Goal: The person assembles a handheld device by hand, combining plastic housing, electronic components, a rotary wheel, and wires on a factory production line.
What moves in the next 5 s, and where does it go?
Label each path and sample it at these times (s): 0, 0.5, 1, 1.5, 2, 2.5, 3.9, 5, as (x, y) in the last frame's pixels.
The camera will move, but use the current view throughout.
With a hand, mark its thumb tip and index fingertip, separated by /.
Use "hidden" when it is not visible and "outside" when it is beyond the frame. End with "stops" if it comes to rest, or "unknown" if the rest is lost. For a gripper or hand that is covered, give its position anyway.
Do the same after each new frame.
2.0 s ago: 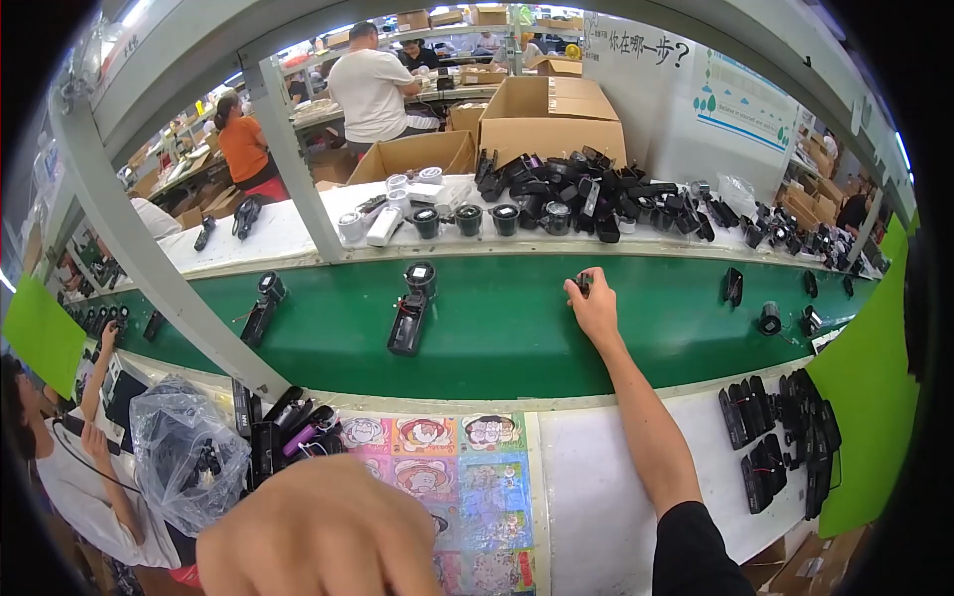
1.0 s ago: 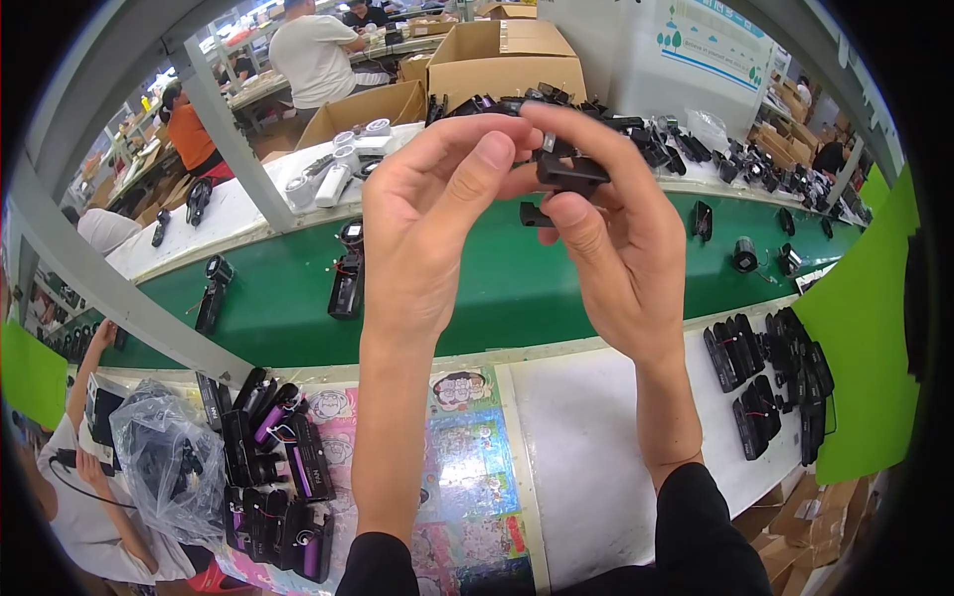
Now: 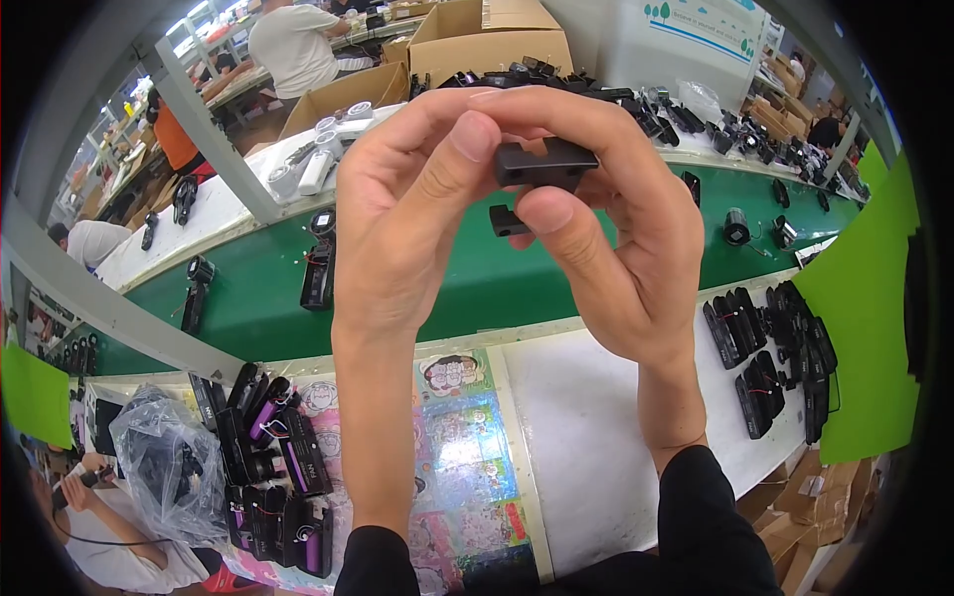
black plastic hinge bracket: (546, 162) (541, 167) (534, 171) (533, 173) (530, 180) (517, 179) (526, 143) hidden
left hand: (456, 131)/(511, 103) (456, 132)/(514, 106) (447, 128)/(508, 110) (446, 132)/(512, 114) (450, 146)/(503, 113) (427, 142)/(500, 113) (393, 136)/(415, 159) (331, 198)/(346, 206)

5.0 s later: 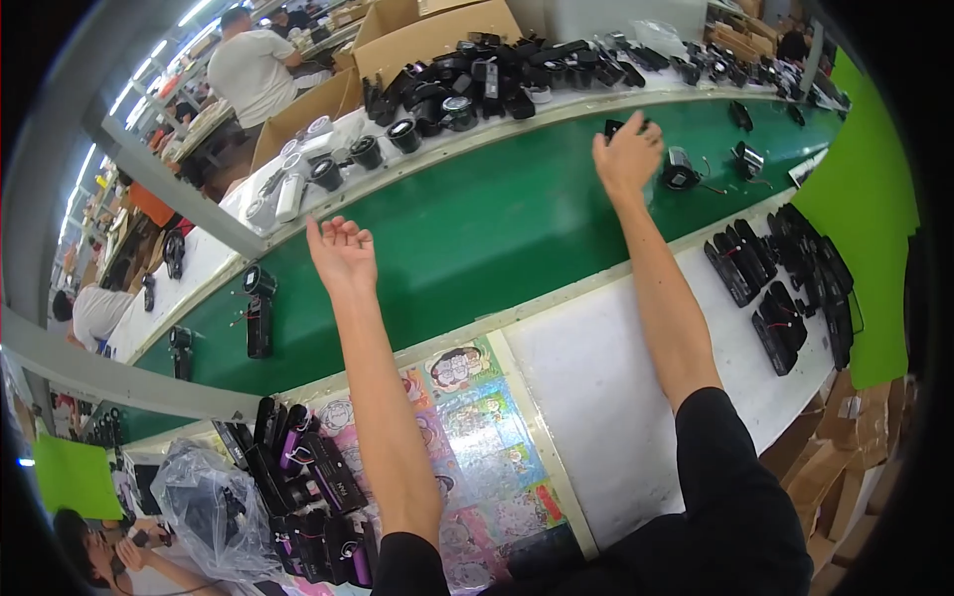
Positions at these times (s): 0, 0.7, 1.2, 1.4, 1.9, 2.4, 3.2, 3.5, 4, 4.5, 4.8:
black plastic hinge bracket: hidden hidden (457, 96) (487, 95) (446, 122) (438, 128) (427, 136) (458, 86) (434, 129) (428, 113) (415, 130)
round black fan head with wires: (678, 170) (699, 152) (405, 173) (360, 156) (307, 161) (399, 130) (359, 166) (390, 158) (413, 175) (453, 182) (437, 186)
left hand: (311, 218)/(328, 222) (329, 210)/(338, 209) (367, 130)/(444, 106) (343, 140)/(401, 122) (296, 151)/(323, 134) (452, 144)/(429, 113) (369, 140)/(385, 123) (414, 138)/(376, 114) (472, 183)/(436, 110) (407, 122)/(449, 121) (375, 124)/(431, 123)
right hand: (605, 134)/(644, 113) (661, 142)/(696, 125) (424, 197)/(395, 83) (464, 129)/(453, 34) (443, 139)/(412, 90) (455, 137)/(448, 107) (427, 153)/(418, 89) (461, 106)/(440, 54) (444, 142)/(424, 103) (439, 128)/(467, 44) (425, 111)/(409, 144)

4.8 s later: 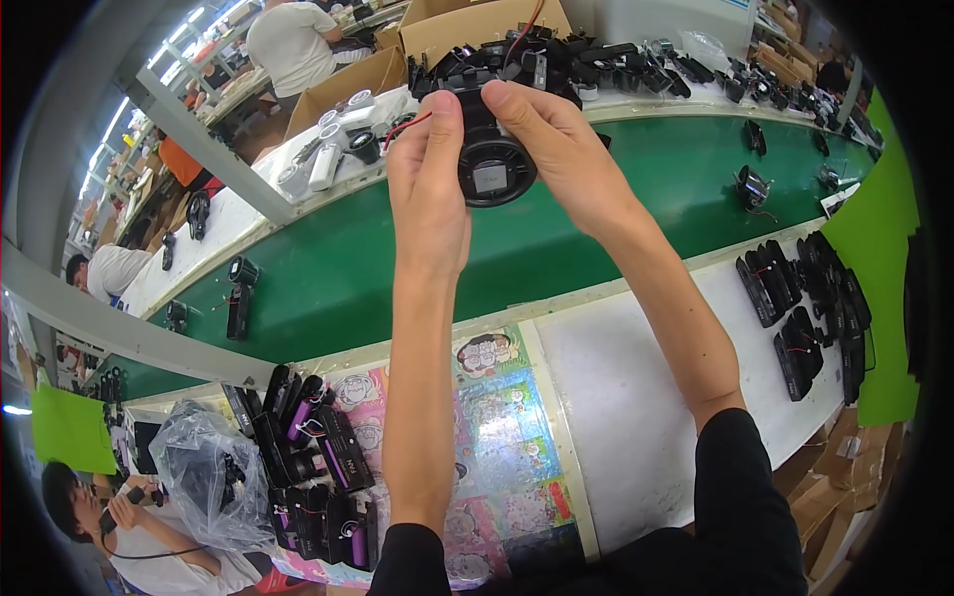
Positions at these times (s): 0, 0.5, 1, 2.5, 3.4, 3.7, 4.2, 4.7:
black plastic hinge bracket: (471, 104) (447, 94) outside (648, 58) (637, 95) (628, 93) (629, 98) (606, 97)
round black fan head with wires: (493, 161) (474, 155) (551, 37) (712, 30) (656, 40) (646, 36) (636, 36) (607, 35)
black handle housing: (604, 143) (604, 143) (604, 143) (631, 162) (630, 170) (624, 166) (629, 170) (602, 170)
left hand: (433, 93)/(486, 100) (413, 97)/(459, 96) (580, 196)/(530, 159) (603, 78)/(646, 94) (642, 100)/(661, 110) (643, 99)/(653, 104) (655, 104)/(652, 114) (614, 103)/(609, 101)
right hand: (486, 86)/(462, 119) (469, 111)/(463, 98) (571, 91)/outside (751, 19)/(730, 8) (676, 11)/(647, 0) (663, 12)/outside (648, 8)/outside (633, 12)/outside

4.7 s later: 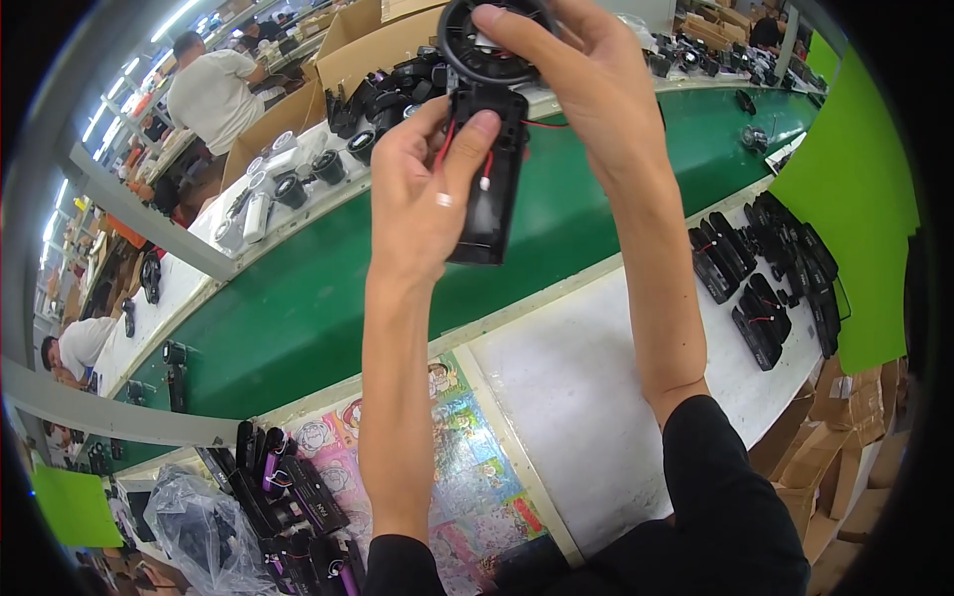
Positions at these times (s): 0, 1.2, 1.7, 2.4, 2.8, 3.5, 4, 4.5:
black plastic hinge bracket: (486, 107) (414, 202) stops
round black fan head with wires: (496, 36) (374, 198) stops
black handle housing: (486, 191) (401, 256) stops
round black fan head with wires: hidden (624, 189) (453, 144) (408, 134) (410, 137) (377, 140) (395, 130) hidden
left hand: (493, 112)/(496, 108) (387, 182)/(369, 195) (416, 95)/(469, 100) (369, 88)/(415, 85) (374, 95)/(416, 84) (342, 95)/(395, 64) (403, 140)/(406, 97) (358, 186)/(359, 143)
right hand: (493, 7)/outside (592, 173)/(605, 155) (439, 87)/(431, 93) (433, 121)/(415, 77) (412, 119)/(411, 95) (364, 183)/(385, 56) (441, 118)/(426, 33) (309, 470)/(269, 459)

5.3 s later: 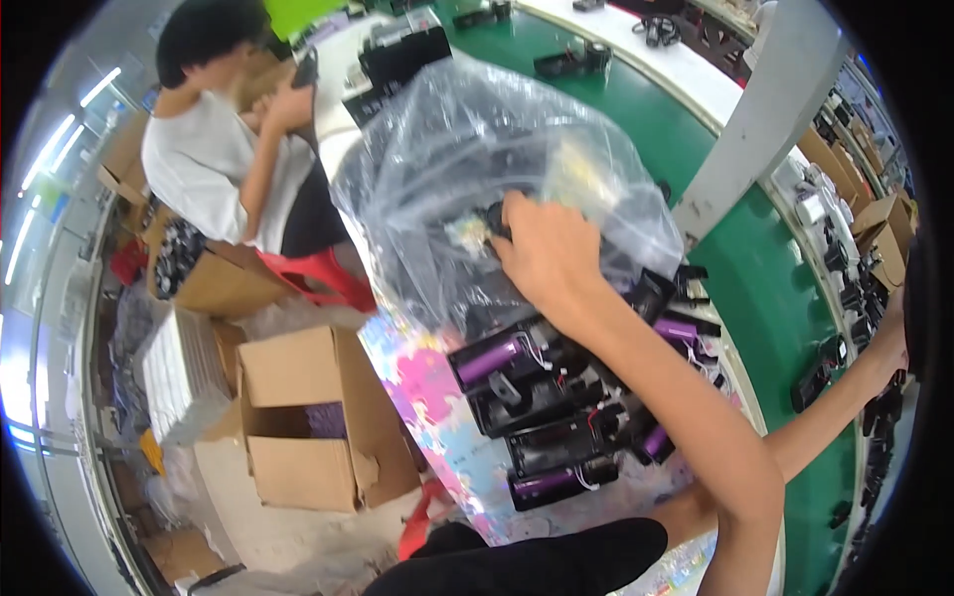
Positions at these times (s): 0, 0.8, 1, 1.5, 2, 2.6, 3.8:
black plastic hinge bracket: (498, 221) (886, 393) hidden hidden hidden hidden hidden

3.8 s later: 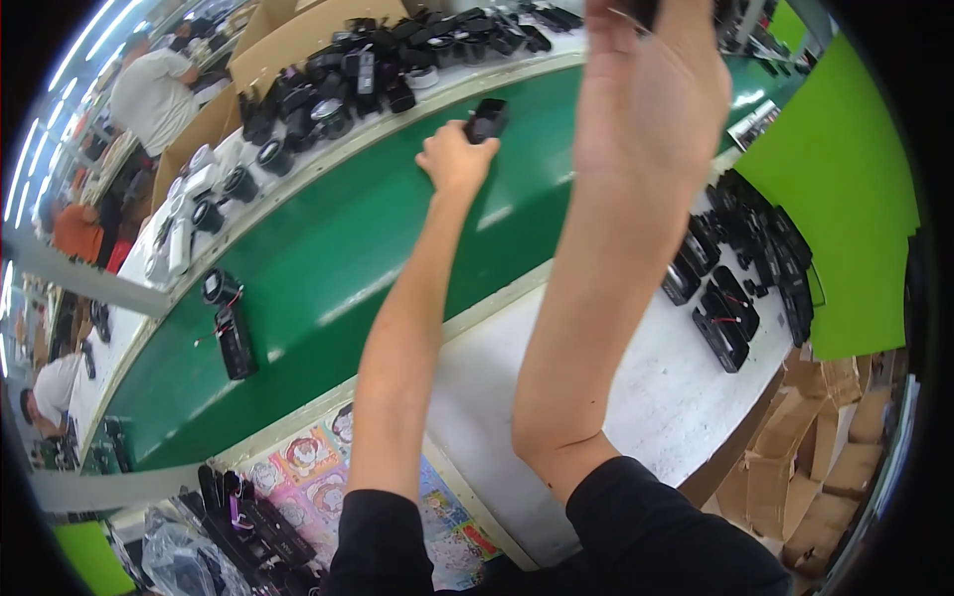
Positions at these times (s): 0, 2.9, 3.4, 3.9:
round black fan head with wires: (638, 10) hidden (209, 149) (176, 206)
black handle housing: (486, 121) (321, 341) (257, 347) (268, 363)
black plastic hinge bracket: hidden hidden (207, 228) (219, 301)
left hand: (489, 141)/(459, 126) (261, 295)/(306, 259) (160, 276)/(242, 217) (177, 289)/(266, 235)

